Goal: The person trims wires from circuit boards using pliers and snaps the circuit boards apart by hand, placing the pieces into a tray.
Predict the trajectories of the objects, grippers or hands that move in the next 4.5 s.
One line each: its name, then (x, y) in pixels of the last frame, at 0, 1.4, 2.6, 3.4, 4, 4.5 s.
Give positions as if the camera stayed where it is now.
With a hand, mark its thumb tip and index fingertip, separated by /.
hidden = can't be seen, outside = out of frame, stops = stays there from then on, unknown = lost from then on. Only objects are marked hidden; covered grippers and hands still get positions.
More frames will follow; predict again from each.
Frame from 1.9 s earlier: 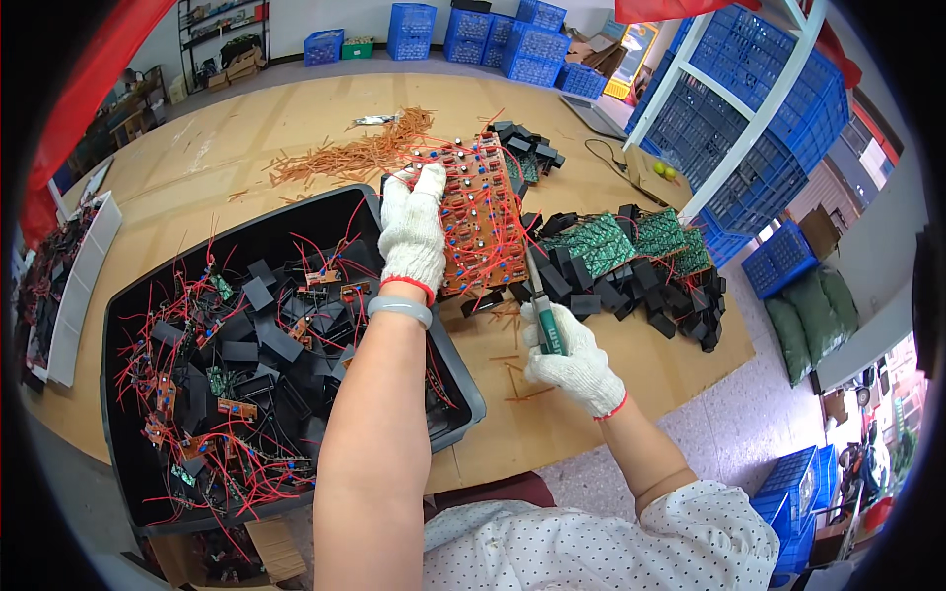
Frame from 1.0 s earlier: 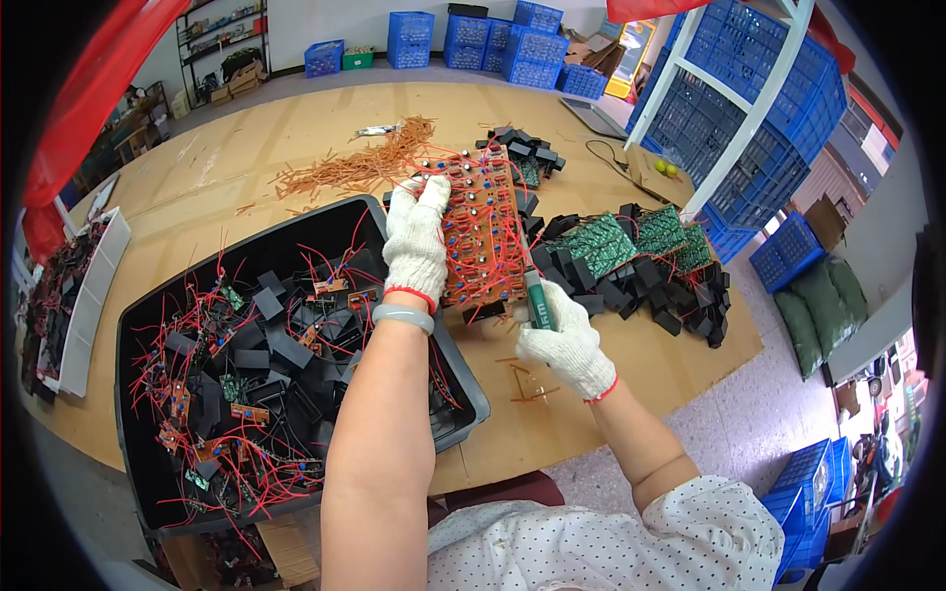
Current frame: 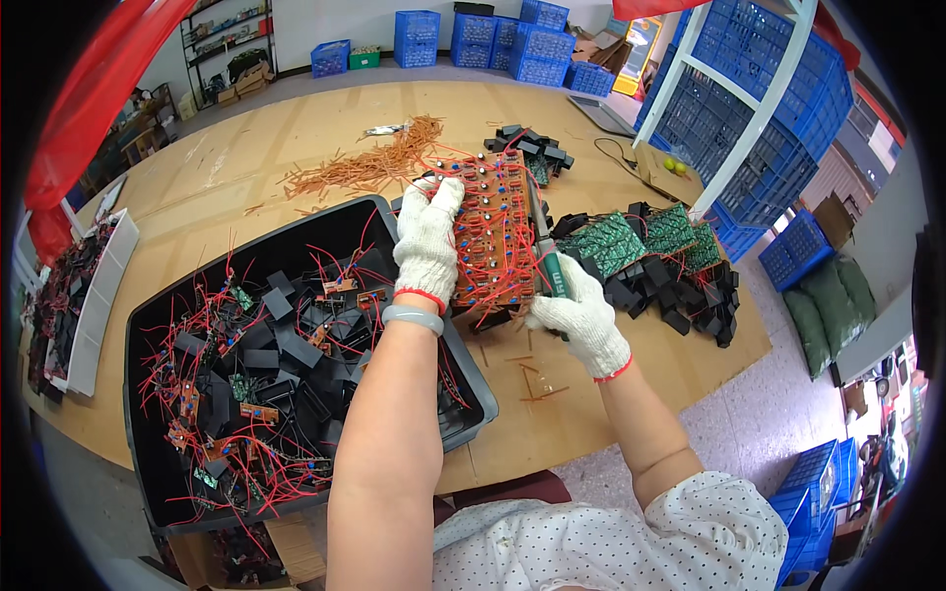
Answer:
green-handled pliers: (544, 245) (556, 236) (576, 258) (550, 264) (521, 285) (529, 284)
brown circuit board panel with red wires: (488, 233) (501, 250) (463, 294) (444, 201) (466, 207) (461, 205)
left hand: (452, 176)/(443, 176) (482, 196)/(472, 203) (457, 293)/(473, 277) (390, 161)/(417, 178) (420, 164)/(424, 196) (410, 163)/(430, 188)
right hand: (531, 300)/(532, 263) (579, 255)/(557, 242) (588, 273)/(554, 261) (545, 316)/(532, 273) (516, 329)/(514, 287) (549, 332)/(510, 302)

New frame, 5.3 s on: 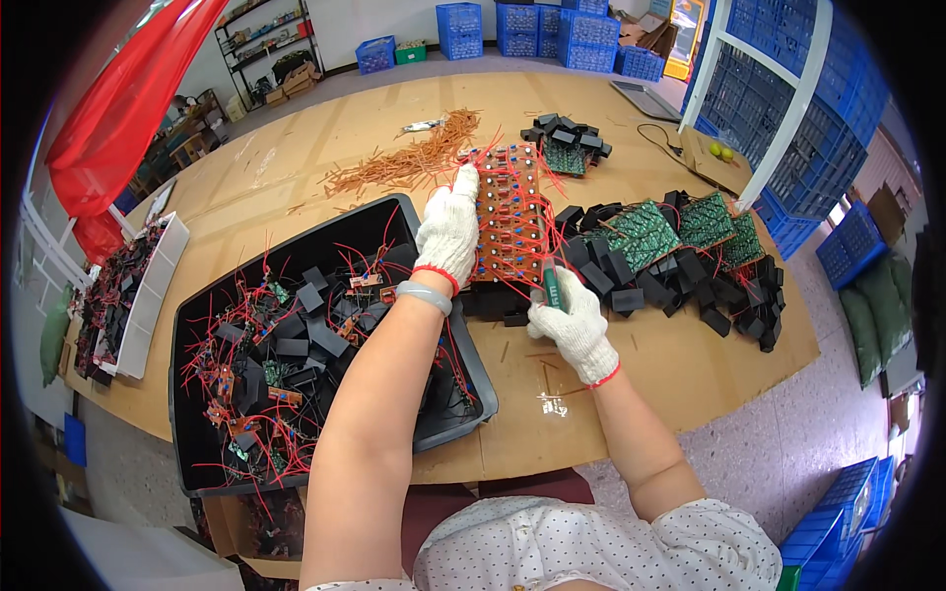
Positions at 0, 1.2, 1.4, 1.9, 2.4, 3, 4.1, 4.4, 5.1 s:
green-handled pliers: (548, 267) (555, 264) (557, 259) (564, 249) (576, 232) (567, 234) (588, 219) (579, 267) (517, 359)
brown circuit board panel with red wires: (504, 214) (507, 220) (511, 223) (510, 225) (507, 228) (514, 234) (506, 219) (449, 147) (268, 251)
left hand: (464, 167)/(459, 195) (465, 172)/(466, 195) (477, 176)/(474, 195) (475, 168)/(498, 186) (472, 179)/(479, 192) (490, 186)/(480, 194) (471, 162)/(498, 177) (388, 116)/(427, 118) (203, 238)/(233, 240)
right hand: (534, 309)/(538, 273) (537, 303)/(543, 264) (537, 298)/(546, 258) (545, 300)/(528, 273) (550, 276)/(546, 251) (534, 270)/(550, 242) (562, 277)/(543, 250) (564, 319)/(564, 282) (290, 189)/(304, 177)

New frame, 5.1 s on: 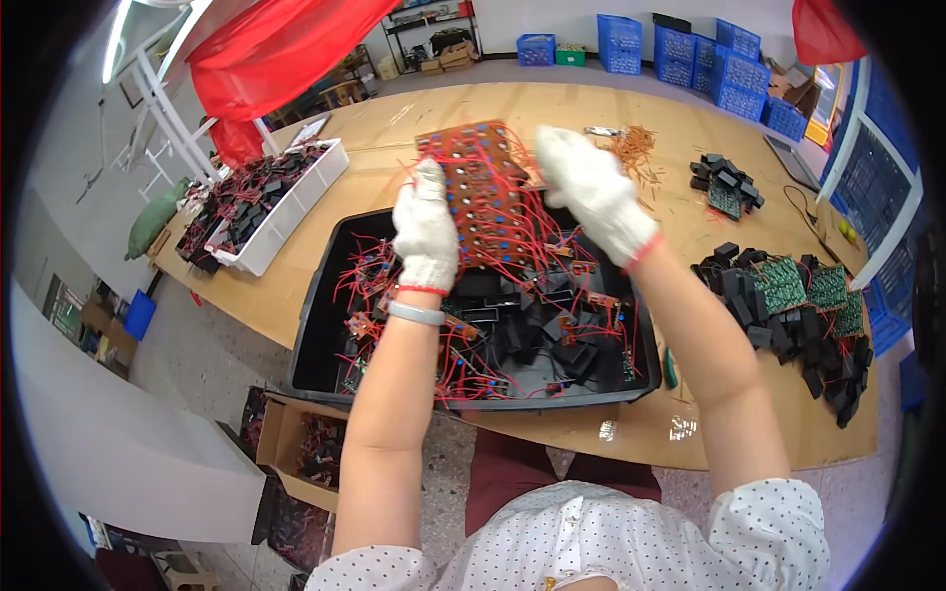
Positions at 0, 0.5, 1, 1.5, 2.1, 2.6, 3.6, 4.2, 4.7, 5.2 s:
brown circuit board panel with red wires: (479, 195) (497, 228) (500, 230) (498, 233) (505, 227) (496, 245) (454, 251) (440, 246) (447, 252) (450, 248)
brown circuit board strip with red wires: hidden hidden hidden hidden hidden hidden (538, 258) (505, 220) stops
left hand: (424, 160)/(439, 175) (444, 175)/(462, 208) (453, 184)/(476, 216) (461, 184)/(462, 217) (438, 197)/(482, 204) (420, 173)/(453, 193) (377, 188)/(425, 199) (357, 203)/(414, 207) (386, 194)/(438, 211) (392, 196)/(441, 215)
right hand: (534, 148)/(534, 143) (510, 179)/(512, 153) (514, 190)/(516, 159) (515, 185)/(513, 157) (515, 159)/(520, 167) (499, 167)/(509, 182) (498, 187)/(519, 190) (476, 300)/(512, 288) (476, 334)/(516, 314) (468, 315)/(508, 298)

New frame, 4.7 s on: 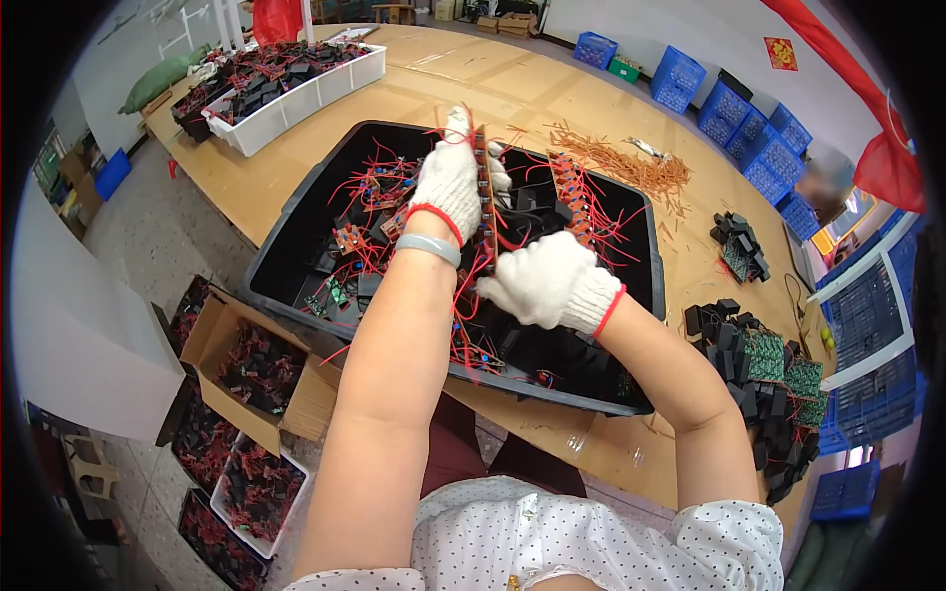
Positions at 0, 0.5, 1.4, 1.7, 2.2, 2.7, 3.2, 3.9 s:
brown circuit board panel with red wires: (485, 195) (489, 192) (497, 196) (497, 183) (498, 181) (506, 179) (518, 197) (516, 190)
left hand: (444, 108)/(489, 149) (450, 112)/(492, 155) (474, 118)/(505, 164) (456, 111)/(497, 151) (463, 110)/(502, 154) (473, 110)/(510, 155) (513, 134)/(530, 184) (501, 131)/(522, 176)
right hand: (485, 294)/(529, 289) (481, 271)/(527, 269) (478, 279)/(523, 271) (478, 254)/(526, 257) (479, 245)/(528, 254) (493, 230)/(535, 249) (500, 256)/(532, 251) (504, 254)/(534, 251)

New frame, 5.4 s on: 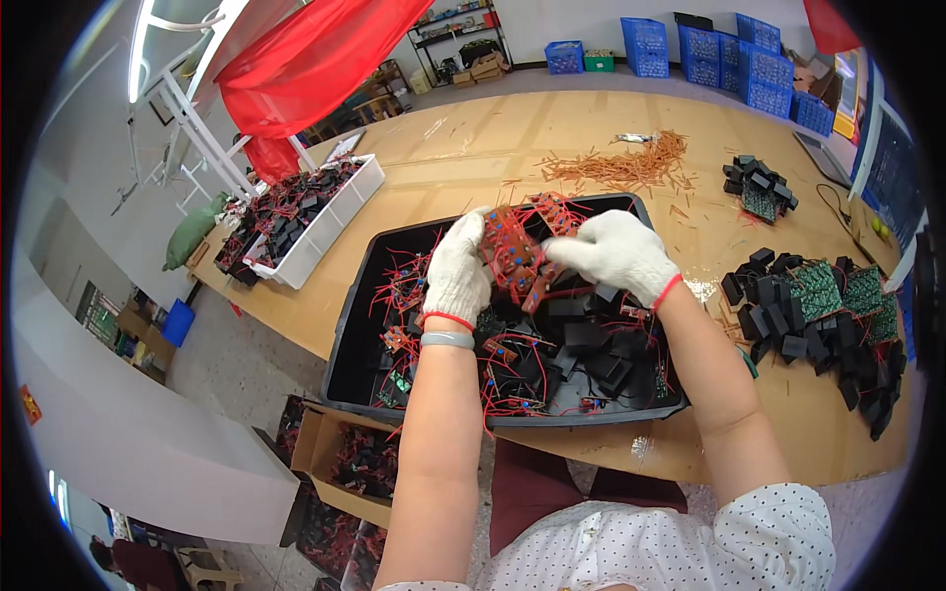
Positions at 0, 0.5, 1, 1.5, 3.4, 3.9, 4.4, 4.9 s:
brown circuit board panel with red wires: (510, 251) (509, 259) (511, 267) (498, 283) (522, 278) (510, 252) (526, 244) (537, 264)
left hand: (470, 215)/(488, 209) (478, 222)/(469, 197) (505, 216)/(491, 238) (496, 213)/(494, 246) (539, 235)/(547, 249) (483, 206)/(508, 220) (515, 222)/(508, 198) (538, 232)/(526, 248)
right hand: (552, 254)/(586, 263) (553, 245)/(566, 242) (508, 282)/(540, 273) (504, 313)/(543, 302) (519, 286)/(533, 276) (534, 244)/(551, 232) (524, 259)/(551, 242) (530, 278)/(549, 270)

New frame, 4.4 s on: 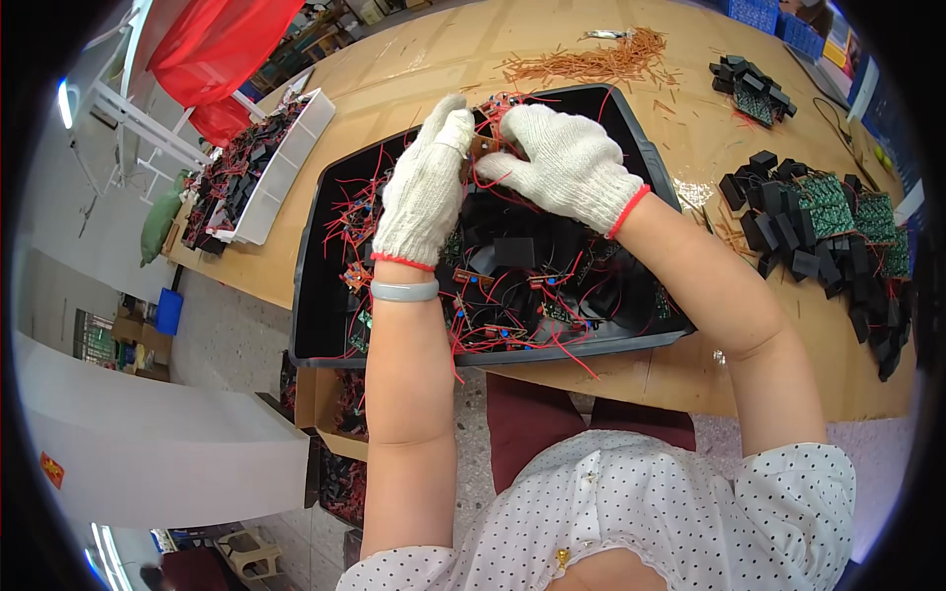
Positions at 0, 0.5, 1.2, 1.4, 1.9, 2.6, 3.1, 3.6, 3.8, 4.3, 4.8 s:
brown circuit board panel with red wires: (482, 148) (499, 169) (485, 194) (484, 193) (483, 205) (482, 222) hidden hidden hidden hidden hidden
brown circuit board strip with red wires: (500, 109) (500, 109) (500, 109) (500, 109) (500, 109) (500, 109) (500, 109) (513, 151) (468, 159) (390, 174) (399, 188)
left hand: (463, 123)/(455, 100) (494, 132)/(484, 153) (493, 140)/(501, 164) (487, 147)/(495, 146) (503, 159)/(500, 152) (478, 136)/(489, 163) (457, 149)/(431, 142) (446, 120)/(463, 133) (452, 108)/(478, 120) (311, 136)/(371, 127) (349, 121)/(408, 135)
right hand: (481, 165)/(513, 142) (490, 187)/(514, 175) (482, 219)/(503, 203) (475, 221)/(494, 211) (471, 221)/(500, 216) (478, 229)/(467, 212) (529, 132)/(572, 143) (509, 142)/(520, 138) (473, 144)/(483, 129) (486, 187)/(524, 181) (472, 248)/(526, 224)

